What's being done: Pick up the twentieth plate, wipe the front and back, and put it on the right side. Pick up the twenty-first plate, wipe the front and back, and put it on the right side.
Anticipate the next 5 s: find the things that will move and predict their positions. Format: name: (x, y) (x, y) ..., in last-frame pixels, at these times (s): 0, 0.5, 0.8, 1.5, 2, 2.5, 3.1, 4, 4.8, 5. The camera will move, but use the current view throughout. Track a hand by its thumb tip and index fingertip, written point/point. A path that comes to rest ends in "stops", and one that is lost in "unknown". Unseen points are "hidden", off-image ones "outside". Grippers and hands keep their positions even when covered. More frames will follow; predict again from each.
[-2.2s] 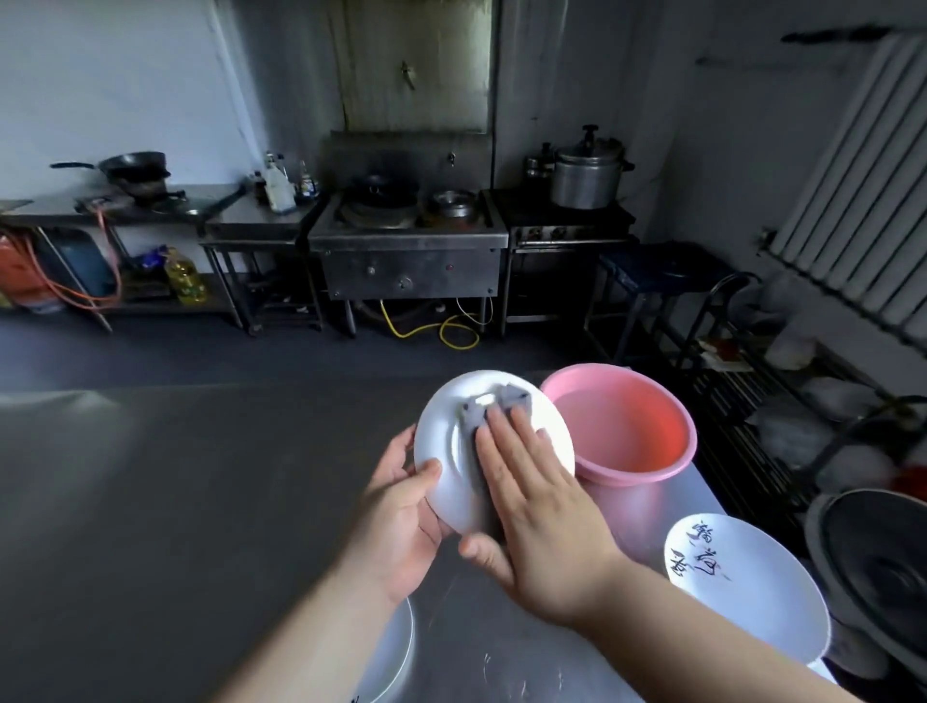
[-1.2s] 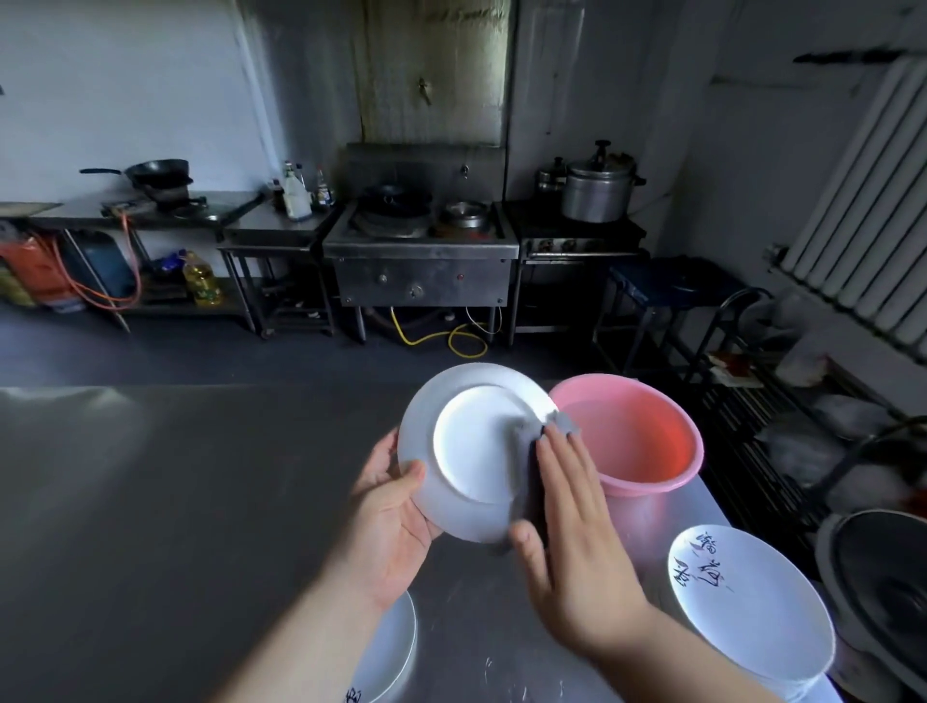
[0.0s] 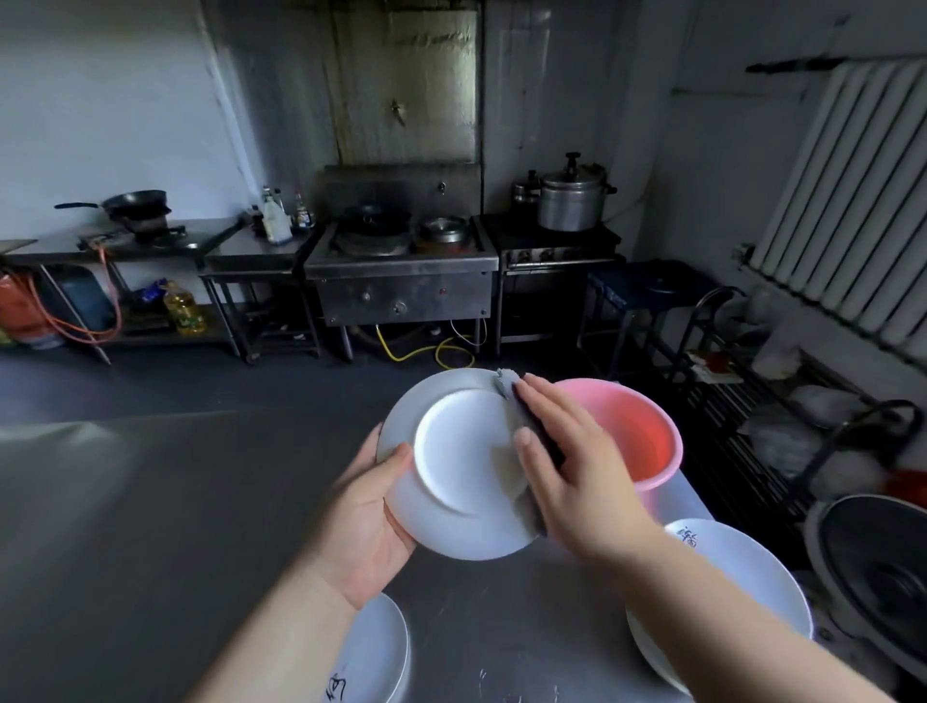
white plate with calligraphy: (466, 462) (460, 439) (483, 473) (480, 452) (485, 472) (546, 483) (704, 521) (729, 584) (718, 585) (718, 585)
gray wiping cloth: (527, 416) (525, 442) (540, 417) (542, 457) (538, 469) (608, 467) (815, 580) (810, 581) (692, 534) (582, 552)
left hand: (413, 446)/(429, 412) (425, 452)/(420, 413) (431, 456)/(446, 420) (443, 476)/(442, 428) (456, 491)/(448, 454) (520, 502)/(515, 458) (661, 518)/(660, 481) (671, 573)/(674, 565) (554, 581)/(530, 553) (439, 624)/(425, 630)
right hand: (522, 432)/(523, 383) (505, 471)/(537, 412) (542, 419)/(526, 390) (524, 480)/(550, 429) (495, 522)/(536, 466) (583, 501)/(611, 450) (775, 508)/(796, 570) (803, 581)/(784, 560) (672, 534)/(684, 522) (569, 561)/(575, 537)

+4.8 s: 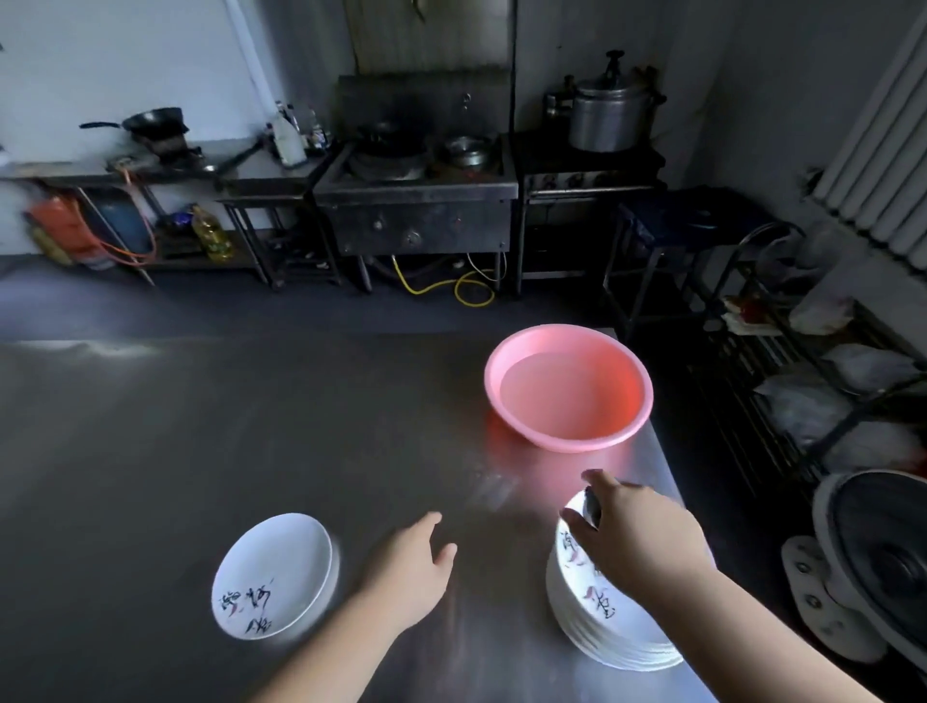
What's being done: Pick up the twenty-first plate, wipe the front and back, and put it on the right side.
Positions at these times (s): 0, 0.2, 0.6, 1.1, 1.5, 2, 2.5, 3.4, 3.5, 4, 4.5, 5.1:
white plate with calligraphy: (272, 575) (272, 575) (285, 574) (299, 579) (388, 604) (427, 623) (426, 614) (430, 618) (426, 620) (428, 620) (426, 617) (422, 627)
gray wiping cloth: (591, 506) (474, 511) (352, 550) (338, 568) (431, 606) (477, 635) (413, 577) (412, 633) (424, 585) (443, 589) (449, 595) (452, 620)
left hand: (448, 535)/(437, 504) (333, 561)/(325, 564) (223, 587)/(212, 576) (228, 606)/(235, 578) (322, 628)/(328, 595) (369, 649)/(371, 609) (373, 664)/(364, 602) (370, 667)/(363, 607) (372, 668)/(364, 608) (373, 668)/(363, 608) (378, 672)/(364, 616) (387, 701)/(362, 673)
right hand: (567, 505)/(589, 492) (455, 519)/(474, 495) (335, 558)/(356, 558) (323, 573)/(337, 575) (417, 609)/(434, 617) (466, 636)/(481, 645) (382, 663)/(408, 587) outside/(413, 660) (391, 676)/(420, 593) (397, 677)/(441, 611) (416, 673)/(453, 599) (420, 688)/(454, 620)

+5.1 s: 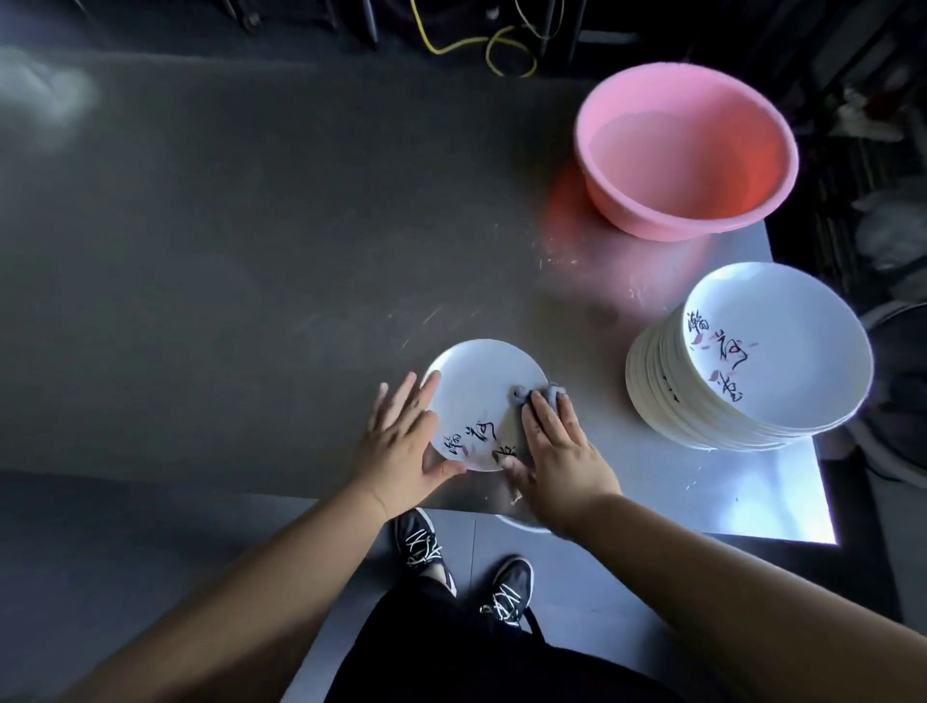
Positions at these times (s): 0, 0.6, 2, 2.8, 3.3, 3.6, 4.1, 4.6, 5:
white plate with calligraphy: (484, 403) (474, 395) (496, 374) (503, 379) (492, 374) (498, 372) (497, 378) (498, 306) (485, 227)
gray wiping cloth: (533, 397) (527, 371) (550, 353) (555, 357) (547, 359) (508, 426) (553, 422) (559, 340) (634, 201)
left hand: (461, 459)/(431, 435) (460, 457)/(460, 457) (457, 426)/(464, 404) (493, 446)/(480, 412) (484, 439)/(488, 430) (481, 441)/(481, 434) (462, 386)/(441, 384) (406, 269)/(440, 293) (412, 228)/(425, 182)
right hand: (503, 452)/(529, 398) (505, 417)/(525, 369) (524, 390)/(542, 349) (535, 396)/(551, 356) (525, 400)/(539, 360) (510, 446)/(516, 439) (540, 372)/(562, 406) (590, 282)/(577, 317) (615, 191)/(615, 176)

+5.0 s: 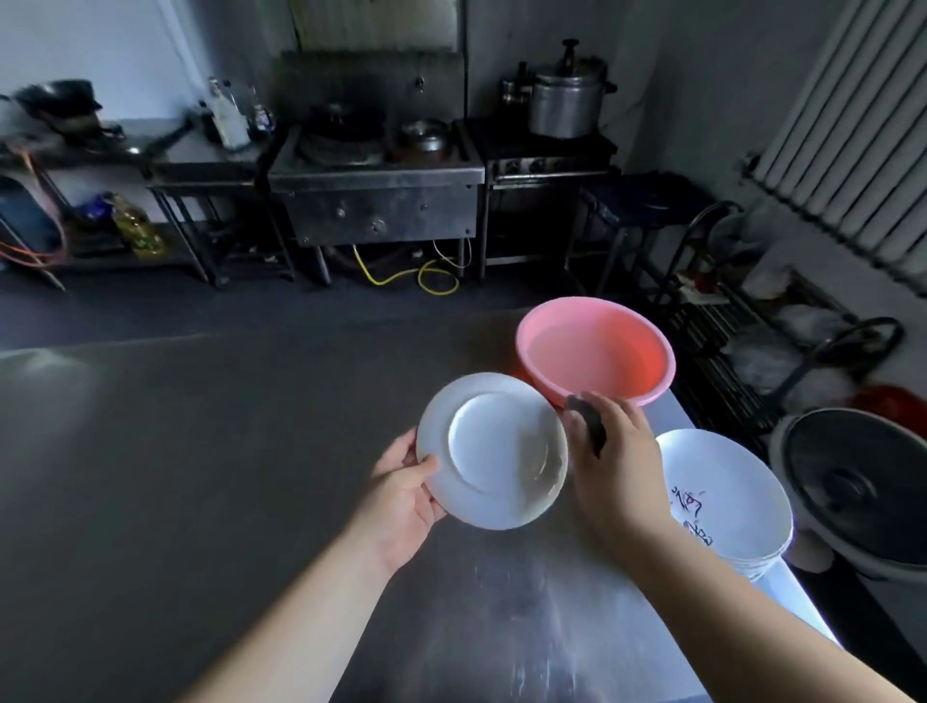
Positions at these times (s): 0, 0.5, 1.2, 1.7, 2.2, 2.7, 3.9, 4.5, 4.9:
white plate with calligraphy: (491, 449) (529, 405) (562, 366) (569, 351) (563, 332) (594, 326) (592, 367) (545, 316) (524, 345)
gray wiping cloth: (588, 420) (502, 389) (574, 332) (599, 347) (636, 312) (664, 325) (622, 284) (613, 309) (579, 300)
left hand: (439, 461)/(440, 425) (481, 415)/(477, 376) (512, 389)/(505, 343) (520, 373)/(510, 325) (513, 356)/(502, 304) (560, 362)/(531, 307) (531, 334)/(545, 310) (506, 327)/(497, 294) (489, 342)/(490, 314)
right hand: (575, 417)/(571, 406) (503, 510)/(509, 405) (564, 438)/(576, 346) (590, 423)/(604, 351) (646, 345)/(649, 281) (646, 354)/(673, 294) (639, 294)/(620, 262) (604, 351)/(623, 290) (587, 314)/(584, 270)

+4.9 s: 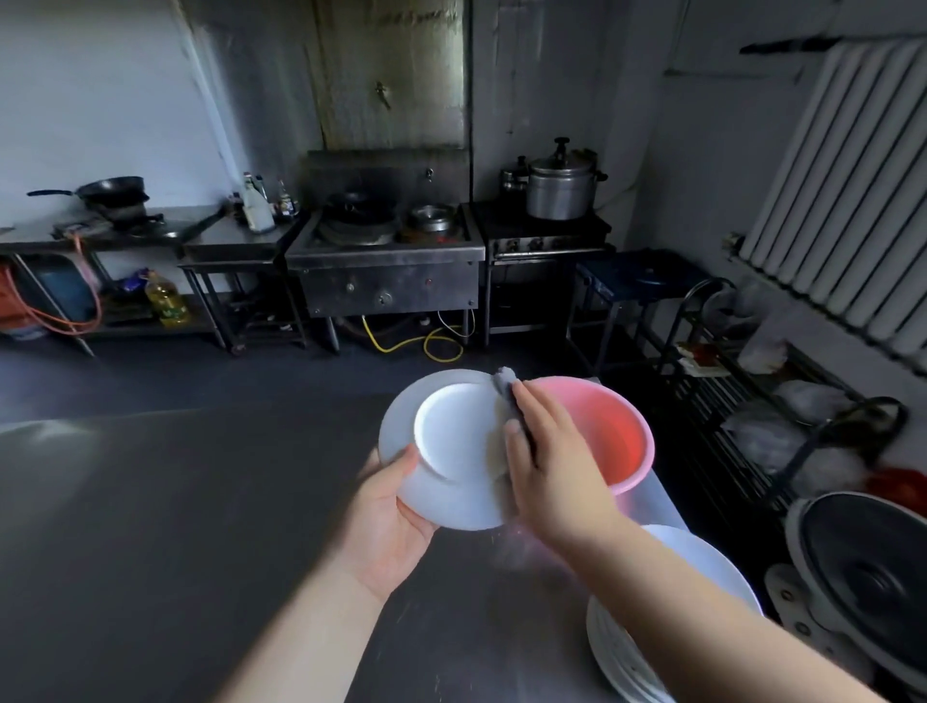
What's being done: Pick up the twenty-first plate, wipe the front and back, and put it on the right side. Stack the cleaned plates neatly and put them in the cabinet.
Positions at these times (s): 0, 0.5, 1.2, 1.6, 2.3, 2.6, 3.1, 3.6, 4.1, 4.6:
white plate with calligraphy: (458, 448) (421, 469) (398, 696) (452, 683) (680, 570) (694, 594) (685, 601) stops
gray wiping cloth: (514, 403) (483, 451) (510, 663) outside stops
stack of white plates: (627, 659) (627, 659) (627, 659) (627, 659) (627, 659) (627, 659) (627, 659) (675, 698) outside outside
left hand: (421, 446)/(428, 416) (393, 480)/(412, 452) (358, 697)/(385, 670) (410, 683)/(433, 653) (605, 528)/(616, 535) (620, 568)/(625, 573) (615, 578)/(618, 574) (647, 624)/(614, 583) (651, 631)/(632, 624) (651, 649)/(647, 621)
right hand: (516, 420)/(517, 376) (458, 494)/(491, 433) (492, 689)/(497, 633) (543, 652)/(552, 701) (756, 553)/(767, 564) (758, 576)/(758, 567) (742, 575)/(746, 568) (752, 591)/(735, 584) (753, 605)/(755, 619) (758, 603)/(737, 610)

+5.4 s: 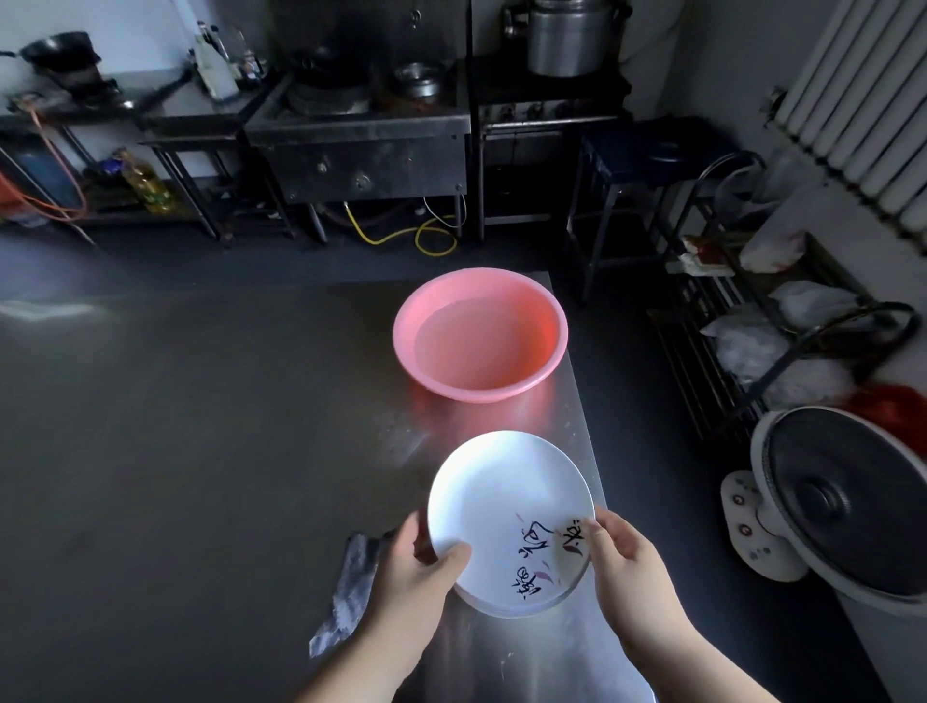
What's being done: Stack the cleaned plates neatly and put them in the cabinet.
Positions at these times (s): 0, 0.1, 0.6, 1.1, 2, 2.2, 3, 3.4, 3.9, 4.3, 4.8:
white plate with calligraphy: (511, 517) (513, 518) (495, 518) (295, 558) outside outside outside outside outside outside outside
stack of white plates: (511, 551) (513, 551) (503, 542) (345, 551) outside outside outside outside outside outside outside
left hand: (469, 556)/(460, 516) (468, 557)/(459, 513) (449, 568)/(434, 516) (240, 628)/(210, 567) outside outside outside outside outside outside outside
right hand: (590, 520)/(559, 509) (594, 519)/(559, 505) (570, 536)/(556, 496) (370, 550)/(358, 513) outside outside outside outside outside outside outside

